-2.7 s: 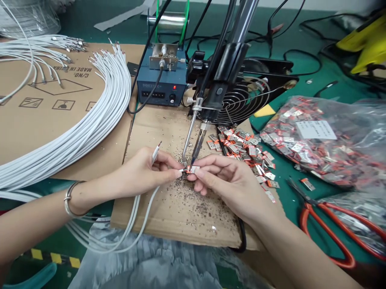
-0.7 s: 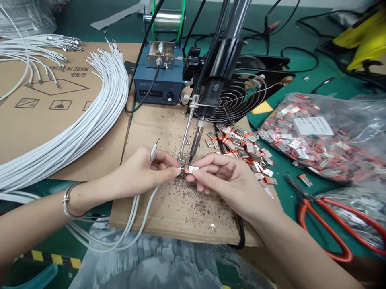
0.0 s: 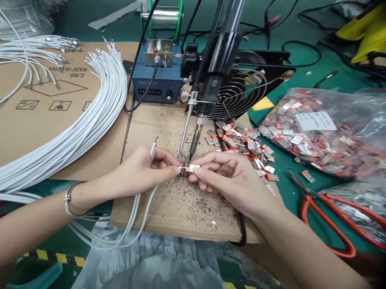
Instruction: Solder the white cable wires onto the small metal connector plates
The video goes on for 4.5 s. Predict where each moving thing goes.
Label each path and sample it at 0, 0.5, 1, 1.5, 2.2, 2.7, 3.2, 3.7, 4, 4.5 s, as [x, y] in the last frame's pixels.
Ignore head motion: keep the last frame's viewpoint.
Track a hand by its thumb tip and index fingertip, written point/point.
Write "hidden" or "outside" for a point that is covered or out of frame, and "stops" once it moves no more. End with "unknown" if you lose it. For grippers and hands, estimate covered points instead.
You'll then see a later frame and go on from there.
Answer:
small bunch of white cables: [144, 194] [143, 195] [144, 194] [143, 197] [142, 199] [142, 199] [161, 246] [168, 267] stops
small metal connector plate: [192, 168] [193, 168] [190, 168] [191, 168] [192, 169] [190, 171] [235, 257] [202, 261] hidden hidden
left hand: [182, 171]/[180, 174] [183, 170]/[182, 173] [181, 170]/[178, 174] [180, 172]/[179, 174] [180, 171]/[181, 174] [178, 172]/[178, 174] [190, 238]/[197, 242] [197, 267]/[196, 268] [194, 266]/[192, 264] [185, 260]/[187, 264]
right hand: [190, 170]/[189, 168] [192, 170]/[189, 168] [189, 171]/[189, 167] [189, 170]/[190, 168] [191, 170]/[190, 168] [189, 172]/[190, 169] [242, 265]/[240, 268] [204, 266]/[201, 267] [203, 268]/[203, 277] [197, 278]/outside

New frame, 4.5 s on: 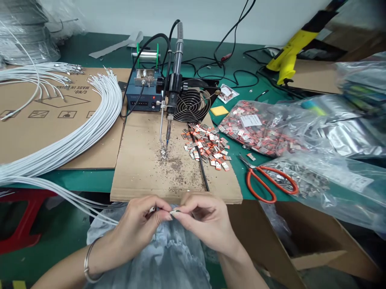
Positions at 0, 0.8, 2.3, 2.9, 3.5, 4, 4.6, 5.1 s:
small bunch of white cables: [157, 214] [154, 216] [136, 188] [133, 177] [137, 170] stops
small metal connector plate: hidden hidden [218, 166] [211, 161] [168, 149] stops
left hand: [168, 211]/[170, 216] [170, 208]/[170, 214] [152, 171]/[148, 179] [158, 160]/[159, 164] [163, 153]/[163, 158] stops
right hand: [173, 212]/[180, 221] [172, 205]/[174, 214] [221, 165]/[224, 167] [213, 165]/[213, 163] [167, 150]/[167, 149] [169, 148]/[168, 149] stops

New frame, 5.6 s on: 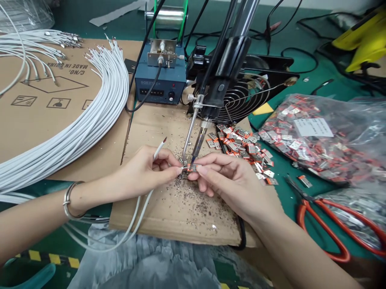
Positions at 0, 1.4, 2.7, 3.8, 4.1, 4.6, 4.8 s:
small bunch of white cables: [144, 196] [144, 195] [142, 198] [142, 205] [140, 214] [141, 214] [140, 209]
small metal connector plate: [194, 168] [195, 169] [193, 169] [191, 178] [190, 192] [190, 191] [193, 179]
left hand: [182, 171]/[180, 175] [183, 171]/[181, 176] [184, 171]/[182, 176] [185, 182]/[184, 188] [186, 191]/[185, 198] [186, 190]/[185, 198] [184, 181]/[184, 188]
right hand: [195, 169]/[193, 166] [195, 167]/[192, 167] [193, 170]/[192, 169] [196, 176]/[192, 178] [199, 191]/[189, 185] [197, 192]/[189, 190] [191, 183]/[188, 180]

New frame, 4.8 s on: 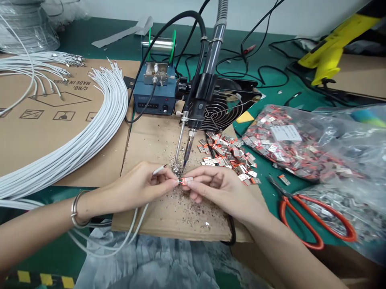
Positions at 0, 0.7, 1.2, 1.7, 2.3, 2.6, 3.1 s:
small bunch of white cables: [141, 209] [143, 203] [143, 203] [149, 228] [181, 273] [185, 277] [191, 283]
small metal connector plate: [186, 181] [187, 174] [188, 174] [200, 224] hidden hidden hidden
left hand: [179, 182]/[180, 189] [178, 175]/[178, 181] [178, 176]/[178, 181] [187, 223]/[187, 216] [186, 275]/[194, 264] [188, 278]/[191, 277] [201, 288]/[195, 283]
right hand: [185, 184]/[182, 182] [186, 175]/[185, 172] [186, 176]/[186, 172] [202, 221]/[199, 220] [197, 265]/[192, 258] [194, 270]/[196, 268] [213, 265]/[216, 277]

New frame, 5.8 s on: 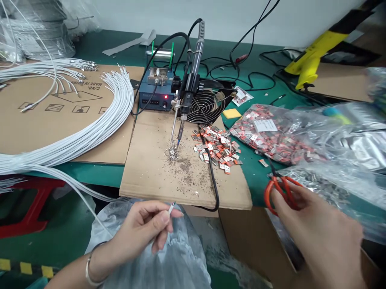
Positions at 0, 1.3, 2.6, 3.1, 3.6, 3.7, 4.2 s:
red-handled scissors: [281, 189] [272, 184] stops
small bunch of white cables: [168, 213] [173, 223] [174, 228] [172, 216] [174, 214] [175, 211] [154, 205]
left hand: [170, 211]/[180, 215] [177, 225]/[177, 229] [182, 225]/[178, 238] [177, 217]/[173, 225] [179, 215]/[176, 222] [176, 214]/[174, 219] [159, 200]/[158, 208]
right hand: [264, 188]/[270, 188] [177, 221]/[177, 219] [181, 225]/[188, 232] [177, 216]/[180, 218] [180, 210]/[188, 221] [186, 212]/[187, 208] [227, 169]/[227, 168]

